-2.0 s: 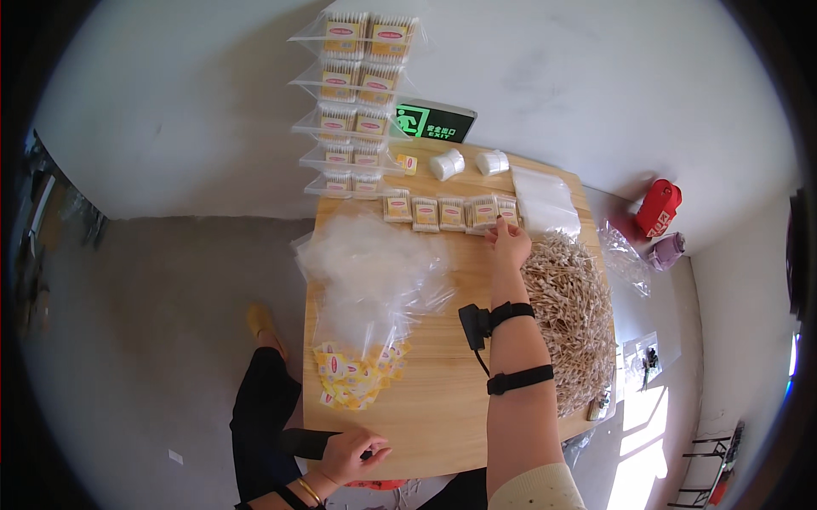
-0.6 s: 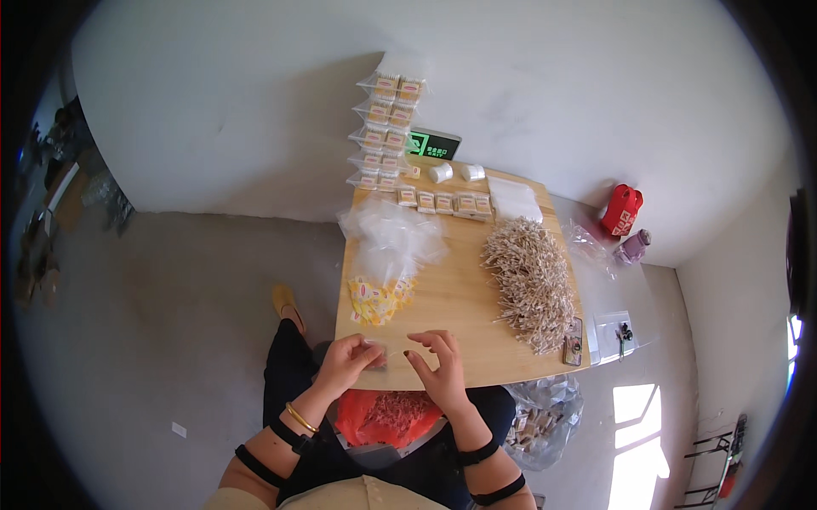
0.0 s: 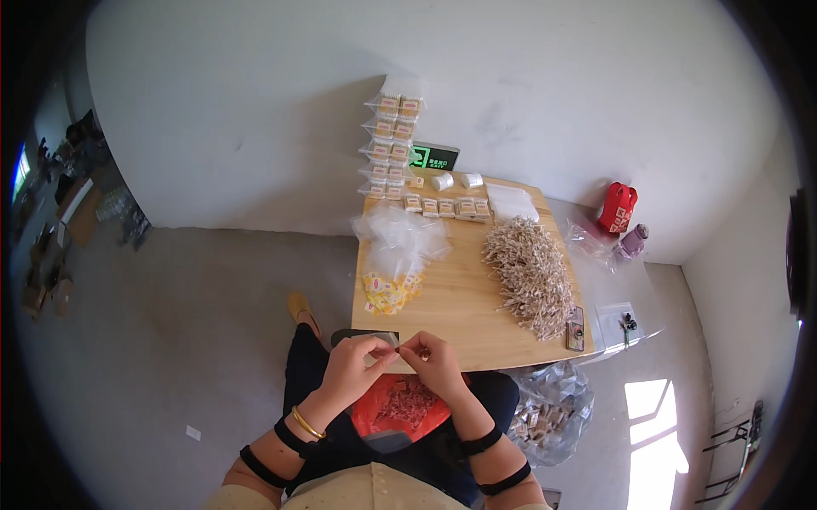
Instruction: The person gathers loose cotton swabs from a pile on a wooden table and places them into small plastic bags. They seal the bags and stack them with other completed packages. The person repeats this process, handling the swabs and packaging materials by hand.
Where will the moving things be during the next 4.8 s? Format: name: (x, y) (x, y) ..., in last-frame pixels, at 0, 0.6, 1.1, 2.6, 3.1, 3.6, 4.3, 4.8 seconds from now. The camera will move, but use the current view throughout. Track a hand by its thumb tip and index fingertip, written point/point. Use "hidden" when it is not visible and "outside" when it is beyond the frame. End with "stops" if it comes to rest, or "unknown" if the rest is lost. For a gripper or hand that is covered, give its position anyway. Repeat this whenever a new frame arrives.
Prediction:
small clear plastic bag: (382, 347) (384, 355) (385, 361) (336, 342) (354, 341) (342, 337) stops
left hand: (394, 356)/(389, 350) (382, 351)/(379, 357) (399, 378)/(395, 323) (341, 360)/(341, 333) (358, 360)/(355, 333) (308, 327)/(301, 310) (258, 366)/(257, 358) (262, 361)/(261, 354)
right hand: (401, 350)/(404, 350) (385, 357)/(391, 360) (391, 358)/(395, 361) (400, 362)/(395, 373) (397, 367)/(394, 377) (376, 414)/(379, 418) (330, 401)/(323, 389) (354, 411)/(350, 406)

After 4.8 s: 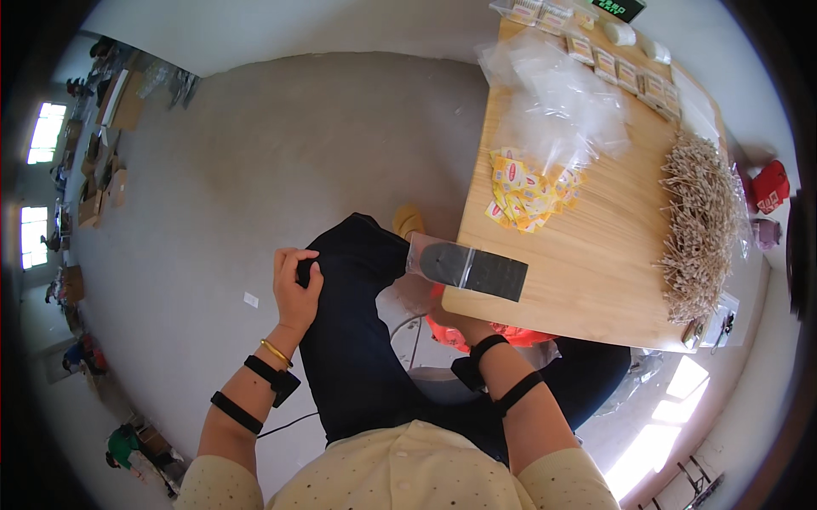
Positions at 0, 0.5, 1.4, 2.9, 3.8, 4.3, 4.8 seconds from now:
bunch of cotton swabs: hidden hidden hidden (640, 243) (626, 246) (617, 242) (620, 235)
left hand: (315, 265)/(314, 256) (335, 256)/(331, 251) (519, 306)/(507, 289) (515, 318)/(510, 300) (585, 248)/(622, 222) (569, 237)/(593, 227) (582, 270)/(612, 216)
right hand: (433, 310)/(429, 300) (481, 329)/(480, 312) (654, 312)/(664, 304) (605, 251)/(612, 241) (616, 280)/(638, 266) (620, 274)/(634, 261) (609, 270)/(620, 254)

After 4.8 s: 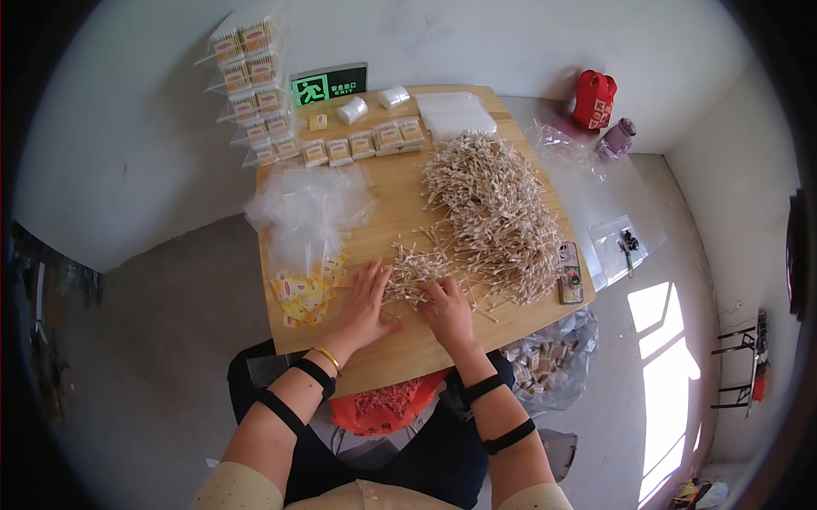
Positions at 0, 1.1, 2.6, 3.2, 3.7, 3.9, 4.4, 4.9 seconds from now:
bunch of cotton swabs: (412, 274) (390, 285) (381, 301) (399, 306) (403, 304) (389, 306) (371, 315) (389, 310)
left hand: (399, 321)/(389, 267) (382, 314)/(391, 285) (380, 318)/(365, 272) (383, 327)/(379, 297) (393, 324)/(388, 275) (378, 327)/(368, 285) (352, 329)/(352, 307) (376, 316)/(375, 309)
right hand: (425, 305)/(424, 288) (405, 296)/(400, 280) (386, 292)/(380, 281) (426, 274)/(418, 269) (434, 304)/(427, 284) (412, 321)/(412, 290) (390, 334)/(381, 290) (403, 318)/(385, 295)

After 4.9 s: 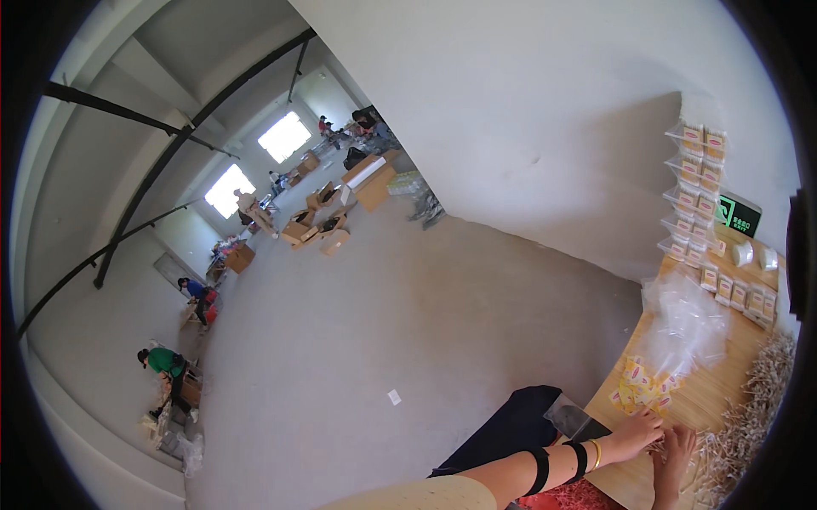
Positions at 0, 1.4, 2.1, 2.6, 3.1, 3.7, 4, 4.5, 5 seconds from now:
bunch of cotton swabs: (659, 445) (664, 455) (654, 449) (643, 450) (658, 458) (644, 448) (642, 444) (650, 442) (669, 449)
left hand: (649, 441)/(654, 436) (649, 454)/(663, 445) (633, 442)/(648, 436) (624, 446)/(640, 441) (638, 468)/(655, 454) (616, 458)/(646, 429) (616, 459)/(618, 447) (640, 465)/(644, 458) (650, 460)/(691, 413)
right hand: (656, 459)/(668, 432) (659, 466)/(678, 441) (671, 463)/(676, 451) (682, 443)/(687, 433) (681, 445)/(691, 432) (632, 467)/(664, 446) (639, 461)/(663, 441) (657, 457)/(669, 443) (692, 452)/(703, 427)

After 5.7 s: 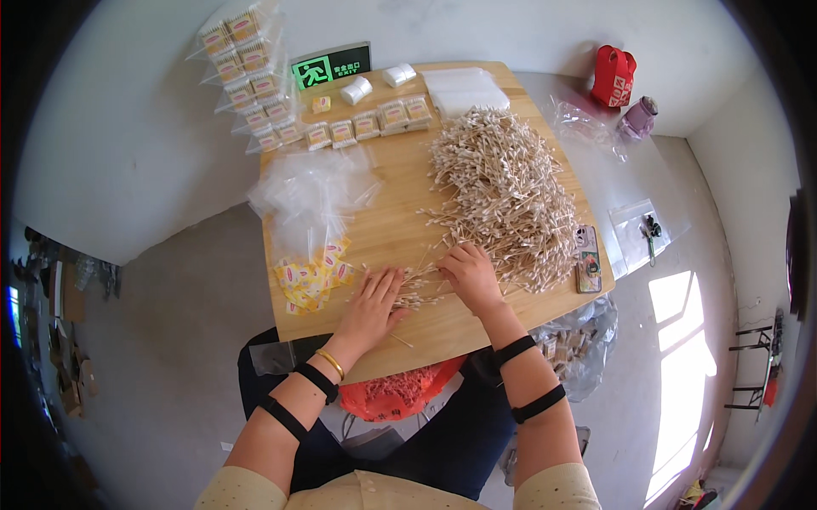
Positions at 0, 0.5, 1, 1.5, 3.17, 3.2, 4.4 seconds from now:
bunch of cotton swabs: (416, 292) (412, 300) (402, 302) (399, 302) (417, 298) (416, 296) (390, 297)
left hand: (406, 311)/(400, 270) (398, 317)/(395, 282) (392, 317)/(384, 280) (393, 318)/(377, 274) (407, 315)/(408, 283) (408, 315)/(409, 284) (376, 297)/(372, 286)
right hand: (444, 269)/(441, 265) (436, 261)/(427, 250) (414, 276)/(427, 268) (408, 275)/(412, 275) (444, 248)/(445, 245) (442, 249)/(443, 246) (414, 286)/(409, 278)

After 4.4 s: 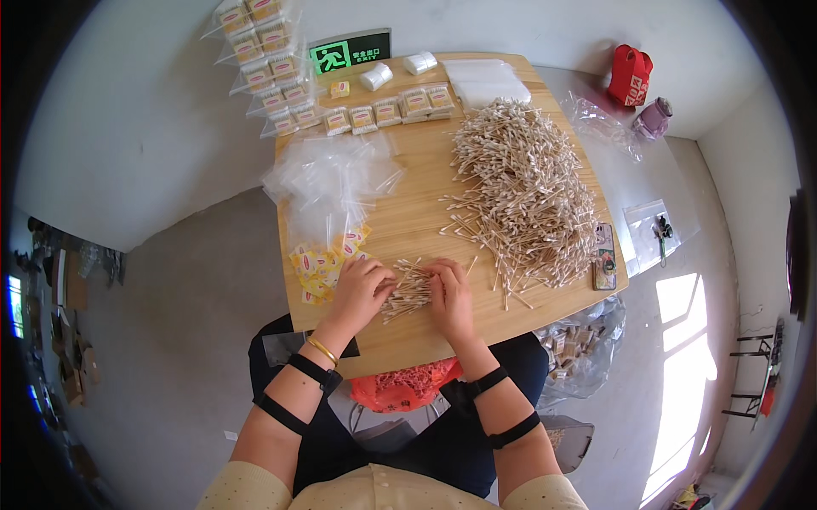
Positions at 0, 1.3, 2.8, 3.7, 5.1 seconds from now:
bunch of cotton swabs: (408, 288) (408, 286) (423, 281) (420, 286) (418, 276)
left hand: (394, 287)/(391, 276) (411, 300)/(408, 266) (417, 302)/(413, 263) (414, 302)/(417, 267) (421, 318)/(409, 263)
right hand: (433, 277)/(429, 268) (424, 282)/(416, 262) (442, 271)/(443, 255) (432, 267)/(424, 252) (437, 284)/(442, 258)

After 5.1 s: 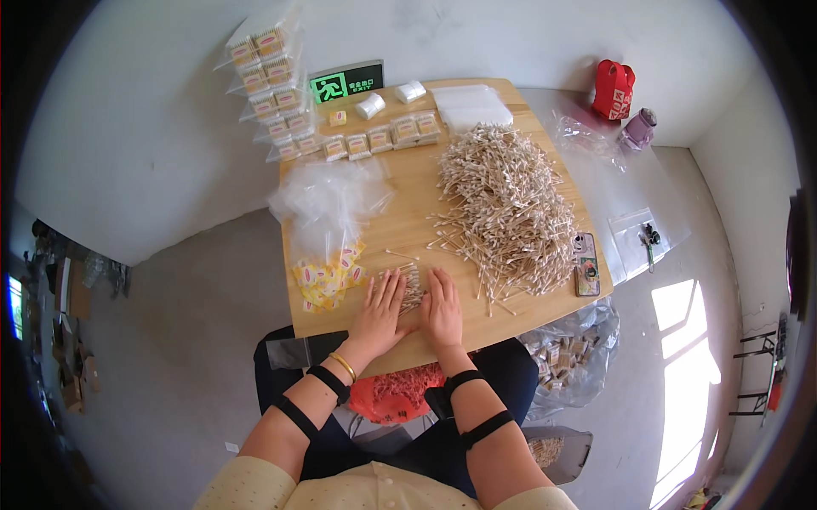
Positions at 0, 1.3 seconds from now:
left hand: (414, 327)/(402, 276) (389, 302)/(370, 259)

